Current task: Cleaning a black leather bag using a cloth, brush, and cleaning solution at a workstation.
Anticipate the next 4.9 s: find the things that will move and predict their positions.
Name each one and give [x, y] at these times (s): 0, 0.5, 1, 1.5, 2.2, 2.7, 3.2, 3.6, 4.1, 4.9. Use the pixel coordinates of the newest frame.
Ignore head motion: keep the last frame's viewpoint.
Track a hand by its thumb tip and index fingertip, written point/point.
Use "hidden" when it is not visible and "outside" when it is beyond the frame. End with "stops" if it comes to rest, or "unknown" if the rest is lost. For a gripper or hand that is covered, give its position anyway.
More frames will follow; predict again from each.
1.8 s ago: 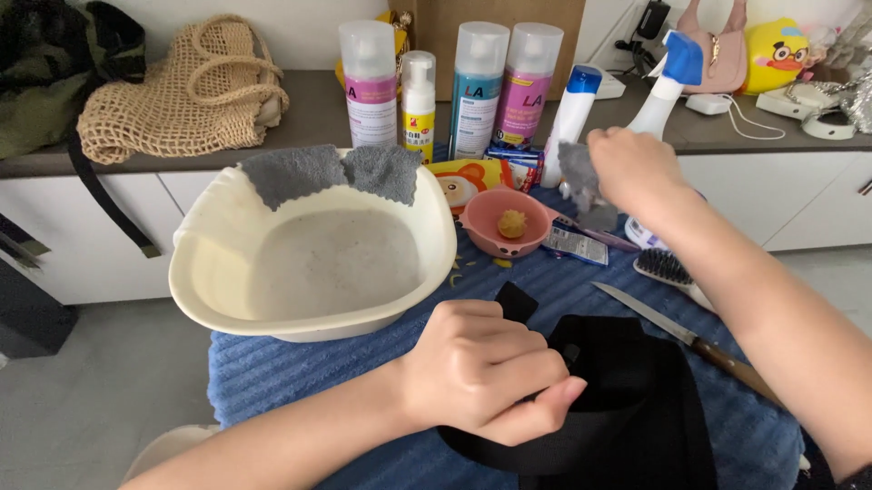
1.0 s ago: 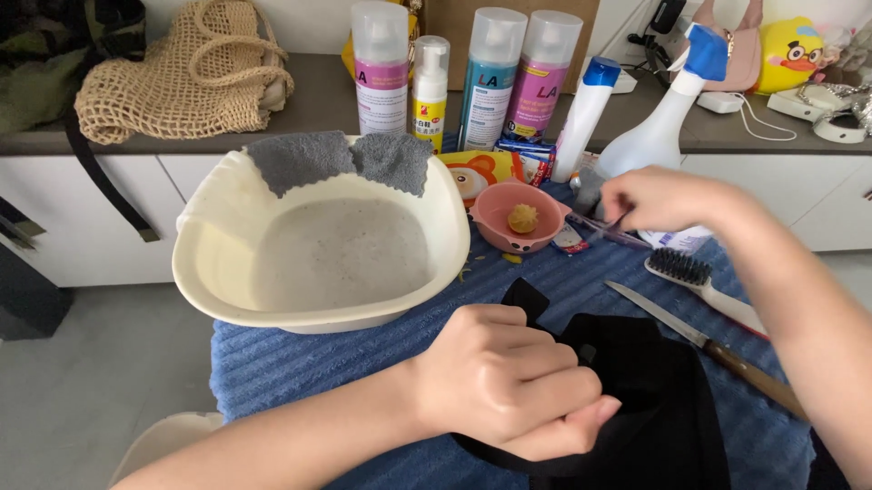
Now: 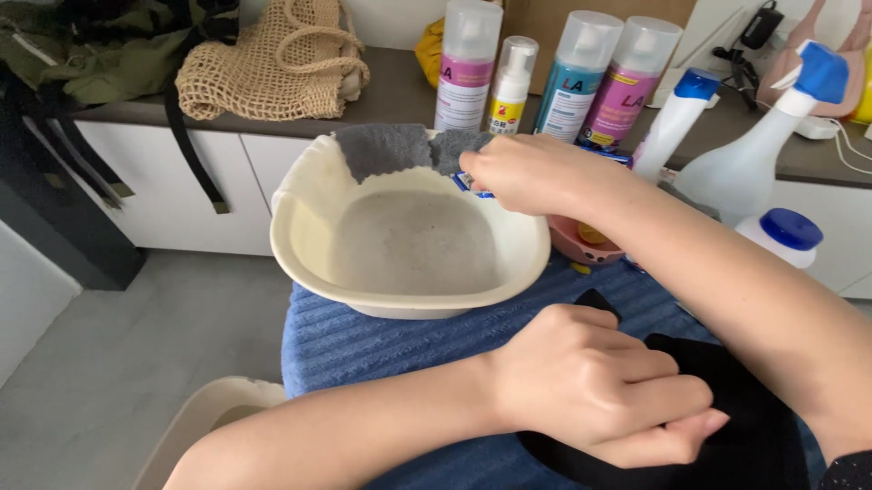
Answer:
blue and white sachet: [474, 182] [450, 205] [460, 214] [578, 222] [698, 230] [618, 260] hidden hidden hidden hidden
grey washcloth: [456, 147] [456, 147] [456, 147] [456, 147] [456, 147] [463, 151] [473, 229] [457, 222] [439, 230] [442, 191]
left hand: [716, 408]/[651, 404] [706, 398]/[654, 391] [707, 399]/[646, 394] [706, 398]/[649, 391] [726, 408]/[673, 406] [707, 401]/[657, 393] [706, 411]/[667, 398] [704, 408]/[662, 397] [707, 406]/[663, 397] [703, 407]/[668, 392]
right hand: [517, 172]/[495, 188] [492, 196]/[485, 208] [499, 194]/[489, 206] [498, 200]/[490, 214] [683, 207]/[675, 192] [485, 154]/[460, 137] [486, 224]/[477, 232] [456, 202]/[432, 204] [444, 221]/[458, 231] [378, 161]/[443, 191]

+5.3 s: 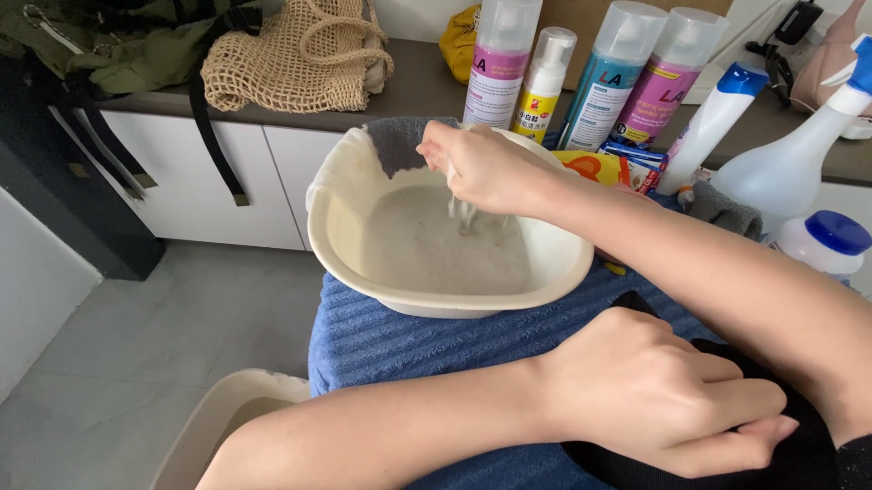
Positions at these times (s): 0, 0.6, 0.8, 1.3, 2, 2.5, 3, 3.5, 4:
grey washcloth: [463, 184] [464, 224] [474, 216] [469, 242] [468, 231] [464, 242] [477, 149] [463, 185] [459, 168]
left hand: [781, 425]/[729, 404] [780, 425]/[730, 404] [779, 422]/[727, 402] [776, 424]/[721, 408] [767, 424]/[717, 405] [769, 423]/[716, 404] [767, 414]/[708, 399] [764, 414]/[708, 398] [766, 419]/[716, 400]
right hand: [451, 165]/[438, 168] [478, 230]/[458, 218] [452, 206]/[509, 205] [484, 229]/[459, 236] [455, 202]/[485, 215] [486, 263]/[446, 229] [455, 184]/[460, 161] [428, 184]/[434, 205] [444, 165]/[438, 178]

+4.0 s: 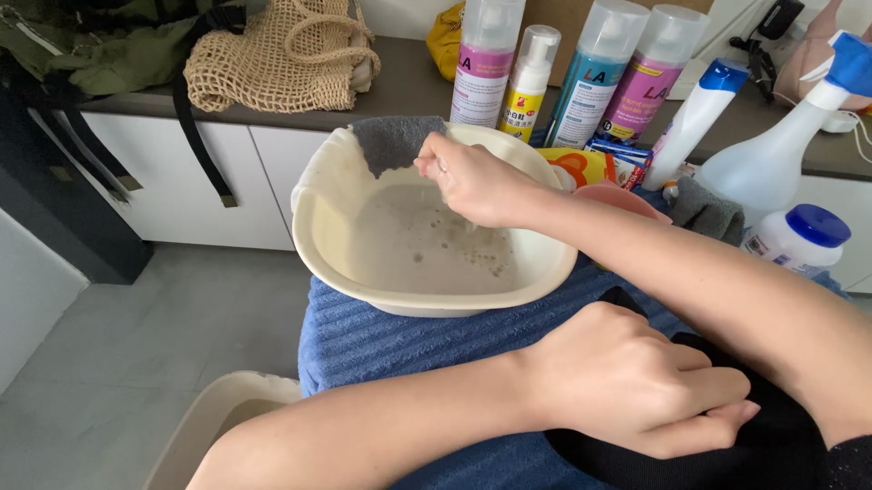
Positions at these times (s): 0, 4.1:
right hand: [433, 166]/[428, 178] [410, 162]/[462, 202]

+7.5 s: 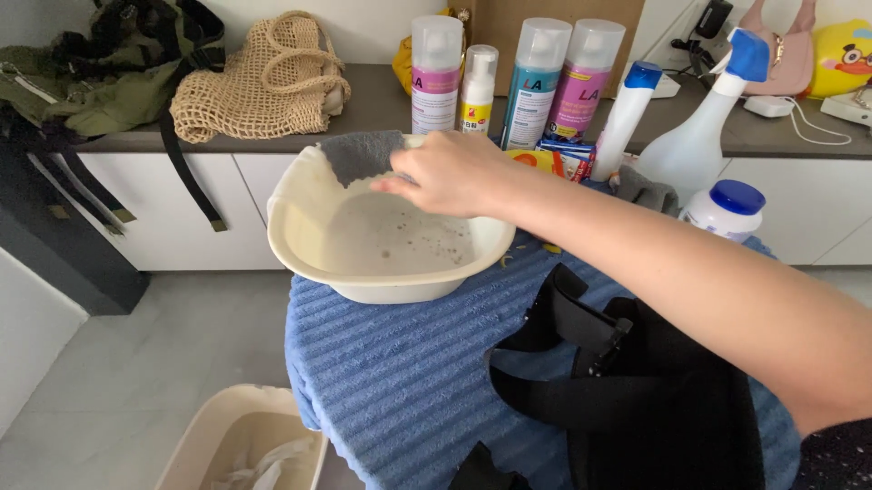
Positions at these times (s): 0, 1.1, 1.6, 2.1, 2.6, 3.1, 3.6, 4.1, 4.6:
grey washcloth: [411, 176] [449, 163] [451, 153] [453, 107] [463, 129] [452, 181] [451, 177] stops
white and orange scrub brush: [718, 259] [718, 259] [718, 259] [718, 259] [718, 259] [718, 259] [718, 259] [718, 259] [771, 284]
right hand: [380, 184]/[420, 193] [456, 155]/[437, 143] [445, 142]/[477, 131] [491, 149]/[470, 128] [455, 142]/[471, 121] [533, 143]/[524, 131] [556, 104]/[536, 103] [766, 273]/[790, 264] [792, 310]/[785, 289]

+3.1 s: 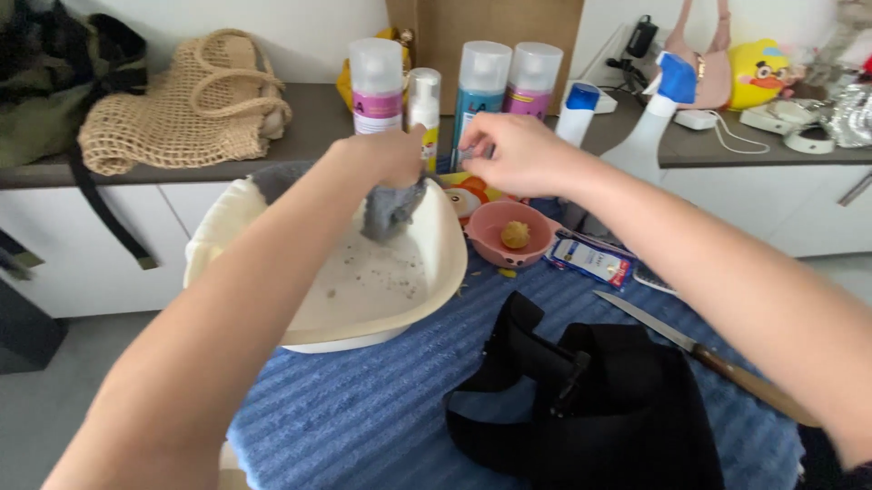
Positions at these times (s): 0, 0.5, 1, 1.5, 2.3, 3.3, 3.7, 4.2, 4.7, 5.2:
grey washcloth: [395, 204] [394, 200] [394, 196] [394, 196] [394, 196] [400, 186] [393, 187] [392, 179] stops
white and orange scrub brush: [654, 279] [654, 279] [654, 279] [702, 287] [407, 258] [410, 261] [401, 260] [371, 242] [376, 254] [374, 255]
left hand: [424, 167]/[411, 146] [592, 169]/[585, 79] [365, 190]/[373, 177] [395, 331]/[399, 311] outside [393, 169]/[404, 160] [403, 186]/[415, 164] [411, 151]/[420, 148] [302, 329]/[328, 297] outside
right hand: [472, 165]/[463, 152] [486, 130]/[466, 127] [698, 283]/[718, 273] [725, 311]/[717, 291] [398, 251]/[418, 246] [414, 262]/[414, 250] [403, 260]/[404, 247] [379, 253]/[382, 247] [366, 254]/[371, 255] [371, 272]/[378, 269]

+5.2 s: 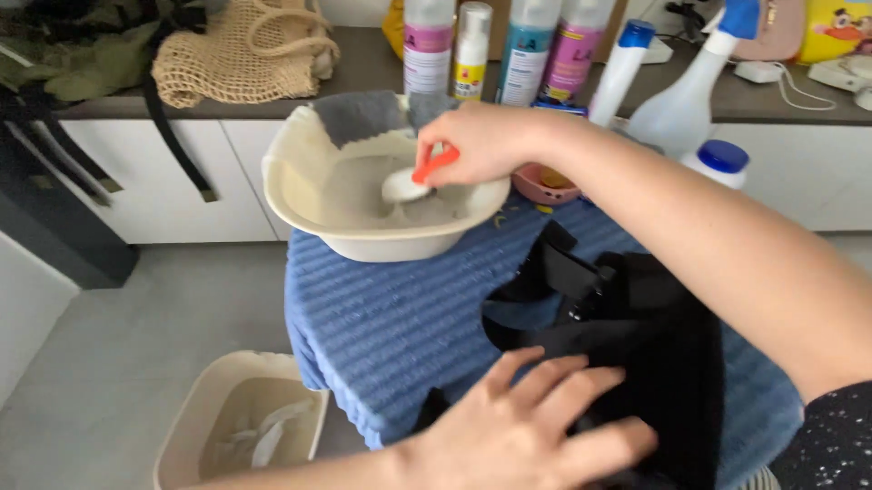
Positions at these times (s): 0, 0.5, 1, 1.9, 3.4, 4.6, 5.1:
white and orange scrub brush: [421, 174] [453, 155] [433, 159] [443, 183] [409, 190] [457, 156] [454, 156]
black bag with strap: [634, 361] [594, 352] [587, 352] [592, 331] [592, 331] [572, 312] [571, 315]
left hand: [608, 448]/[649, 429] [443, 378]/[500, 366] [619, 290]/[603, 221] [517, 371]/[518, 329] [504, 372]/[509, 329] [443, 313]/[465, 302] [522, 400]/[473, 282]
right hand: [421, 184]/[425, 186] [464, 165]/[456, 156] [438, 171]/[439, 152] [455, 194]/[450, 175] [432, 205]/[423, 177] [493, 164]/[497, 140] [486, 168]/[489, 140]

